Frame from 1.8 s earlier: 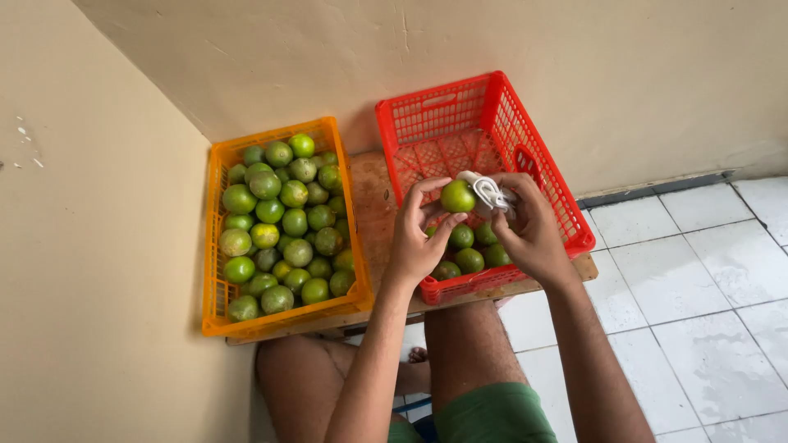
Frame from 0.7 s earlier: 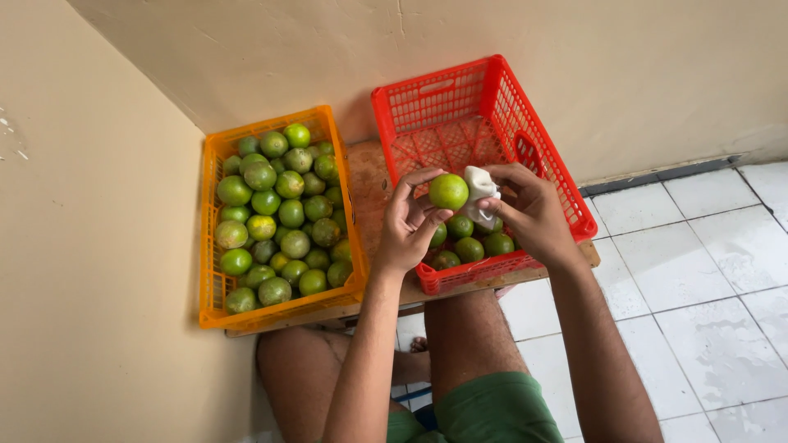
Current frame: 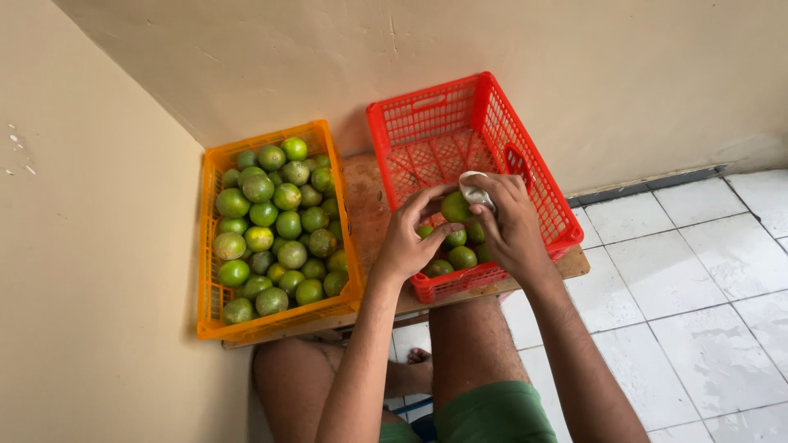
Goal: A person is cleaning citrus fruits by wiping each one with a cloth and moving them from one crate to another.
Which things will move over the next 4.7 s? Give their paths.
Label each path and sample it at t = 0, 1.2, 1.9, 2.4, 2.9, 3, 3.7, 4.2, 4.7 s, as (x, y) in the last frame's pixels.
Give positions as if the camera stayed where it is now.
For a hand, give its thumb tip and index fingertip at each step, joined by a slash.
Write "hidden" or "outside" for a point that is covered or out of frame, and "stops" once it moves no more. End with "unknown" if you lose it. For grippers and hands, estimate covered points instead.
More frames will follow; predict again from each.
white cloth: (477, 190) (486, 198) (478, 206) (478, 193) (481, 200) (482, 202) (481, 211) (483, 191) (488, 205)
left hand: (465, 227)/(456, 187) (467, 237)/(464, 196) (466, 232)/(461, 200) (467, 229)/(462, 200) (461, 220)/(463, 205) (459, 220)/(464, 209) (464, 220)/(463, 206) (470, 227)/(470, 192) (463, 223)/(456, 182)
right hand: (472, 204)/(462, 179) (497, 190)/(469, 185) (471, 223)/(459, 198) (484, 199)/(468, 175) (454, 236)/(462, 187) (454, 237)/(463, 189) (465, 228)/(460, 213) (491, 195)/(473, 175) (482, 227)/(470, 195)

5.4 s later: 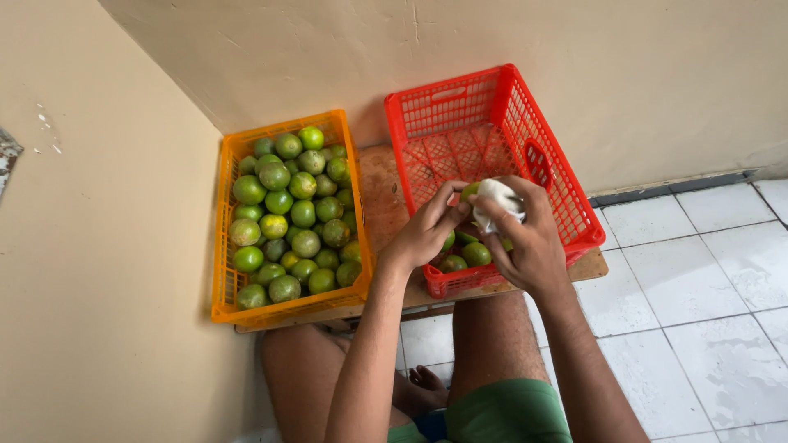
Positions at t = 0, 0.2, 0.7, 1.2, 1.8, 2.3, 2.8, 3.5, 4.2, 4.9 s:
white cloth: (497, 203) (502, 201) (500, 190) (480, 189) (501, 191) (485, 203) (491, 183) (485, 204) (491, 192) (486, 187)
left hand: (471, 205)/(479, 195) (466, 201)/(480, 189) (479, 225)/(475, 185) (463, 214)/(467, 179) (462, 200)/(468, 171) (467, 216)/(460, 188) (479, 224)/(474, 182) (469, 214)/(445, 194) (476, 219)/(465, 183) (467, 212)/(453, 183)
right hand: (482, 227)/(474, 198) (510, 211)/(489, 176) (505, 198)/(493, 167) (466, 212)/(459, 179) (472, 202)/(488, 162) (466, 224)/(456, 201) (496, 185)/(473, 173) (498, 182)/(464, 177) (493, 182)/(467, 169) (476, 195)/(469, 166)

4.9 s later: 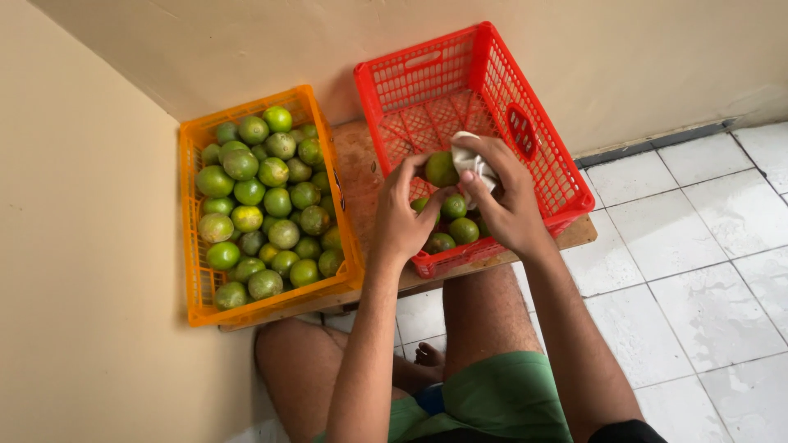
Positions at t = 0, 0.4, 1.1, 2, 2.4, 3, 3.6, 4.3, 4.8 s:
yellow-green citrus fruit: (442, 169) (439, 174) (441, 186) (437, 180) (443, 178) (446, 173) (422, 182) (418, 193) (420, 197)
white cloth: (473, 161) (467, 166) (464, 171) (465, 175) (474, 171) (537, 152) (551, 153) (544, 156) (544, 157)
left hand: (453, 189)/(436, 158) (454, 192)/(439, 149) (457, 205)/(445, 164) (453, 198)/(428, 166) (456, 197)/(433, 165) (458, 194)/(440, 164) (412, 178)/(425, 172) (413, 171)/(419, 179) (408, 181)/(418, 179)
right hand: (462, 170)/(452, 139) (461, 167)/(449, 140) (456, 167)/(440, 149) (452, 192)/(440, 161) (469, 172)/(455, 142) (567, 150)/(560, 120) (585, 150)/(575, 117) (581, 159)/(571, 124) (581, 157)/(570, 126)

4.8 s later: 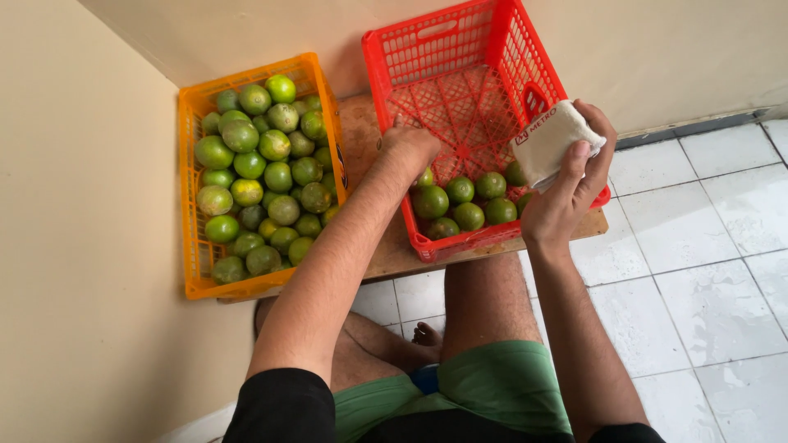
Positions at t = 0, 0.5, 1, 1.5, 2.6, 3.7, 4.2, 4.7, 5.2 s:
white cloth: (557, 143) (549, 144) (534, 158) (533, 162) (533, 159) (526, 154) (529, 152) (496, 151) (487, 139)
green citrus fruit: (313, 124) (313, 124) (313, 124) (313, 124) (313, 124) (307, 116) (467, 175) (469, 182) (468, 168)
left hand: (413, 160)/(423, 158) (337, 152)/(337, 122) (268, 211)/(248, 173) (254, 206)/(214, 173) (254, 205)/(233, 185) (321, 132)/(305, 99) (451, 155)/(488, 151) (473, 159)/(462, 151) (479, 180)/(476, 167)
right hand: (598, 146)/(589, 110) (590, 145)/(577, 110) (564, 156)/(554, 126) (560, 162)/(553, 130) (559, 157)/(549, 127) (553, 152)/(540, 119) (558, 143)/(541, 107) (490, 165)/(487, 128) (489, 153)/(477, 115)

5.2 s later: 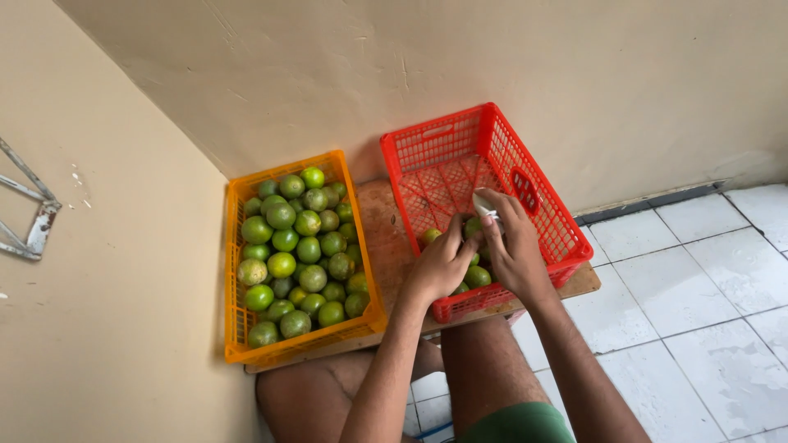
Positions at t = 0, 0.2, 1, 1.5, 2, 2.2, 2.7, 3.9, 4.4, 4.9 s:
left hand: (482, 237)/(479, 229) (483, 231)/(472, 235) (485, 241)/(466, 210) (464, 235)/(457, 211) (471, 239)/(455, 213) (470, 236)/(455, 214) (473, 236)/(457, 212) (469, 233)/(452, 201) stops
right hand: (488, 216)/(476, 190) (484, 220)/(470, 193) (481, 224)/(474, 194) (471, 244)/(459, 215) (469, 240)/(459, 209) (467, 236)/(458, 206) (469, 235)/(461, 208) (475, 214)/(462, 193) (476, 215)/(470, 185) (476, 216)/(471, 185)

